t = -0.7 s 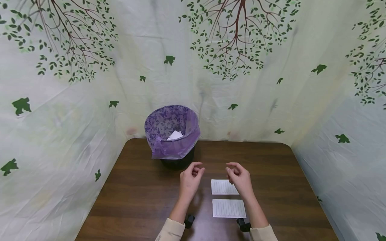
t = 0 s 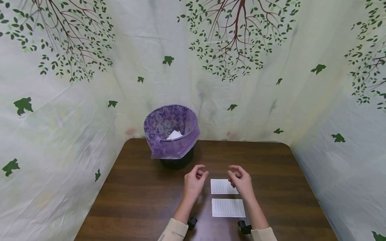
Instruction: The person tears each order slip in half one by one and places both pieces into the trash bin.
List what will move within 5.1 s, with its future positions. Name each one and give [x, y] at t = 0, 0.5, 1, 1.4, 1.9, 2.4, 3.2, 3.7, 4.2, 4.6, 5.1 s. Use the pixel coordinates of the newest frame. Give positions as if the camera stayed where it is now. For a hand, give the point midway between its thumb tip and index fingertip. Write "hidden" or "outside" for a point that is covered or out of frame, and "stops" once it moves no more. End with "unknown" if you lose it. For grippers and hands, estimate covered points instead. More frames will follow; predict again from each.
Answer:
white lined order slip: [224, 187] [224, 187] [224, 187] [224, 187] [224, 187] [226, 187] [226, 186] [226, 187] [224, 185] [222, 182] [220, 180]
left hand: [201, 169] [206, 174] [210, 177] [212, 179] [215, 181] [217, 182] [217, 183] [216, 182] [217, 179] [215, 176] [213, 174]
right hand: [223, 169] [224, 173] [224, 176] [223, 178] [223, 179] [223, 181] [222, 184] [221, 183] [220, 180] [218, 177] [215, 175]

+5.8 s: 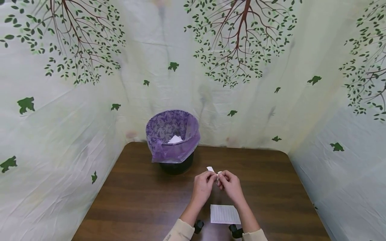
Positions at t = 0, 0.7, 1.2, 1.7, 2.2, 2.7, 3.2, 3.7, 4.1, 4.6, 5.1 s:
white lined order slip: [216, 175] [214, 171] [214, 169] [217, 172] [208, 166] [202, 166] [196, 159] [180, 138] [170, 132] [167, 133] hidden
left hand: [211, 175] [209, 173] [208, 172] [205, 173] [203, 173] [199, 171] [193, 164] [179, 146] [170, 138] [168, 136] [167, 134]
right hand: [213, 176] [216, 173] [220, 171] [223, 170] [227, 171] [223, 171] [213, 163] [197, 141] [184, 132] [179, 132] [177, 127]

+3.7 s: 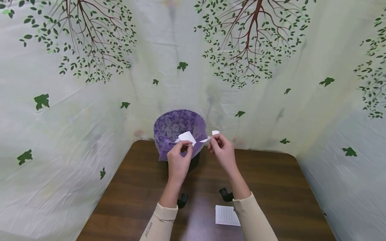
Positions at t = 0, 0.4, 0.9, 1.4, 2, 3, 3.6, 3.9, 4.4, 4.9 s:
white lined order slip: [188, 138] [178, 132] [174, 132] hidden hidden hidden hidden hidden hidden hidden
left hand: [186, 145] [178, 137] [176, 135] [175, 133] [183, 139] [201, 156] [210, 171] [214, 179] [222, 193] [224, 201]
right hand: [204, 141] [192, 131] [186, 131] [185, 126] [195, 135] [219, 157] [228, 176] [230, 182] [230, 193] [230, 199]

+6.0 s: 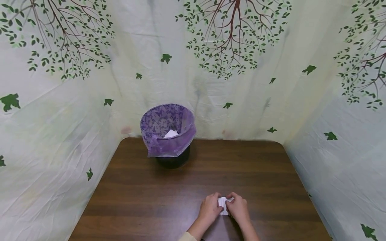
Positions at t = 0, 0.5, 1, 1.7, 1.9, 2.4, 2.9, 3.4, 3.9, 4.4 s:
white lined order slip: [224, 205] [222, 206] [218, 202] [215, 191] [214, 189] [214, 182] [212, 178] [208, 173] [197, 170] [185, 149]
left hand: [216, 202] [213, 199] [212, 196] [210, 185] [209, 183] [208, 179] [204, 177] [201, 177] [196, 174] [185, 156]
right hand: [221, 200] [219, 201] [215, 198] [211, 187] [211, 185] [214, 179] [217, 177] [219, 177] [220, 175] [208, 157]

